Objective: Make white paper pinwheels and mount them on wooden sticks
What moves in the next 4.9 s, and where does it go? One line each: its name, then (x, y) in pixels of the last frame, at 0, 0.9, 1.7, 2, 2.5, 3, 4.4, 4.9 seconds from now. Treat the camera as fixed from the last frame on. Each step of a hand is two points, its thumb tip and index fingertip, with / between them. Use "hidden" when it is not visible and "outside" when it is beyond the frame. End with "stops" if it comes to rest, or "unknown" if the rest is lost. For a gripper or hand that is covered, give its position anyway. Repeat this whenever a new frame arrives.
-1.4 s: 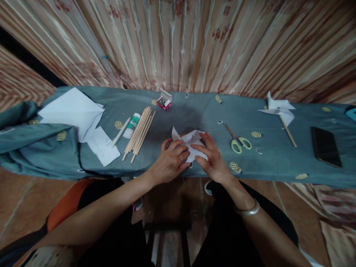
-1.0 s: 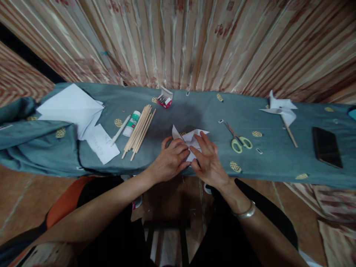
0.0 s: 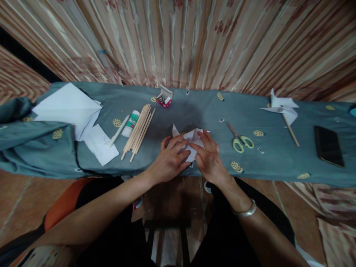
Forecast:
white paper pinwheel: (189, 143) (189, 144) (182, 138) (166, 135) (155, 129) (154, 126) (86, 91) (95, 89)
left hand: (189, 163)/(191, 155) (189, 161)/(192, 154) (167, 137)/(176, 139) (169, 140)/(172, 131) (155, 133)/(154, 124) (153, 129)/(151, 119) (93, 89)/(85, 77) (101, 89)/(95, 78)
right hand: (198, 154)/(187, 145) (198, 158)/(188, 150) (197, 145)/(188, 140) (184, 147)/(169, 134) (167, 129)/(172, 114) (162, 131)/(168, 115) (160, 97)/(160, 98) (159, 96)/(159, 99)

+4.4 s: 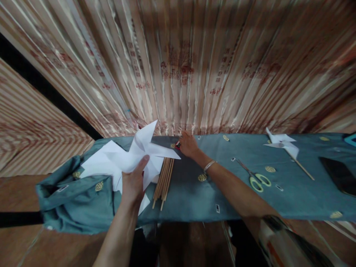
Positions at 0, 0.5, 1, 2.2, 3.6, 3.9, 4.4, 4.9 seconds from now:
white paper pinwheel: (142, 156) (147, 154) (151, 153) (185, 156) (194, 161) (191, 160) (201, 163) (206, 166)
left hand: (149, 155)/(140, 146) (153, 154)/(146, 145) (157, 154)/(150, 145) (190, 158)/(182, 152) (197, 163)/(189, 154) (192, 161)/(185, 155) (203, 164)/(196, 159) (209, 168)/(204, 164)
right hand: (181, 144)/(180, 143) (180, 143)/(179, 144) (180, 143)/(179, 144) (209, 179)/(207, 180) (212, 181)/(209, 183) (216, 174)/(215, 176) (214, 173)/(210, 173) (215, 172)/(211, 172)

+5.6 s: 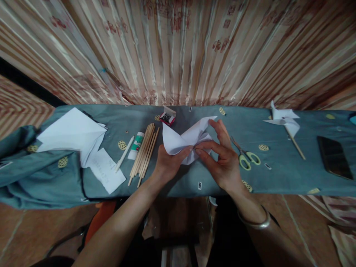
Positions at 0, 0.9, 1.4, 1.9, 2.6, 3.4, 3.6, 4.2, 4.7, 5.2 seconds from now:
left hand: (192, 147)/(188, 143) (193, 148)/(188, 147) (194, 149)/(189, 147) (194, 150)/(188, 147) (194, 150)/(190, 148) (194, 149)/(190, 142) (194, 149)/(189, 141) (195, 150)/(192, 143) stops
right hand: (199, 150)/(196, 150) (198, 151)/(196, 151) (198, 151)/(196, 152) (198, 151)/(197, 152) (198, 152)/(197, 153) (198, 149)/(197, 150) (197, 148)/(204, 142) (196, 151)/(197, 149) stops

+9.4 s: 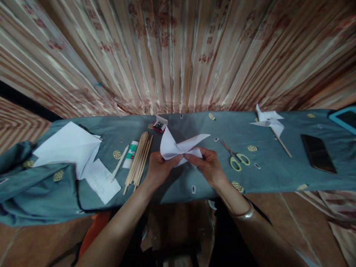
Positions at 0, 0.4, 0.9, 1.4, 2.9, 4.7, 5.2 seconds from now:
white paper pinwheel: (182, 152) (181, 152) (184, 155) (184, 153) (192, 176) (196, 166) (202, 167)
wooden stick: hidden hidden hidden hidden (171, 166) hidden (187, 172)
left hand: (184, 156)/(181, 153) (183, 156)/(180, 151) (186, 159)/(183, 157) (181, 160)/(181, 156) (175, 163)/(177, 163) (184, 172)/(187, 171) (178, 182)/(190, 174)
right hand: (185, 156)/(186, 155) (186, 159)/(185, 155) (184, 159)/(186, 159) (187, 157)/(188, 158) (193, 175)/(188, 172) (201, 164)/(199, 161) unknown

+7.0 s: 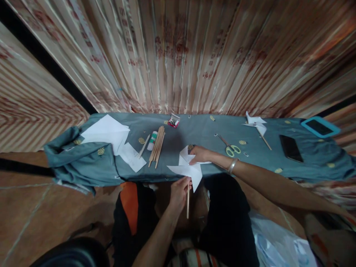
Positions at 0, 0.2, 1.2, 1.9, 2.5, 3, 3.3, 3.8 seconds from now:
left hand: (192, 178)/(191, 179) (192, 179)/(191, 178) (192, 176)/(190, 177) (192, 189)/(194, 189) (193, 187)/(196, 191) (188, 187)/(191, 192) (193, 188)/(196, 193) (192, 188)/(194, 191)

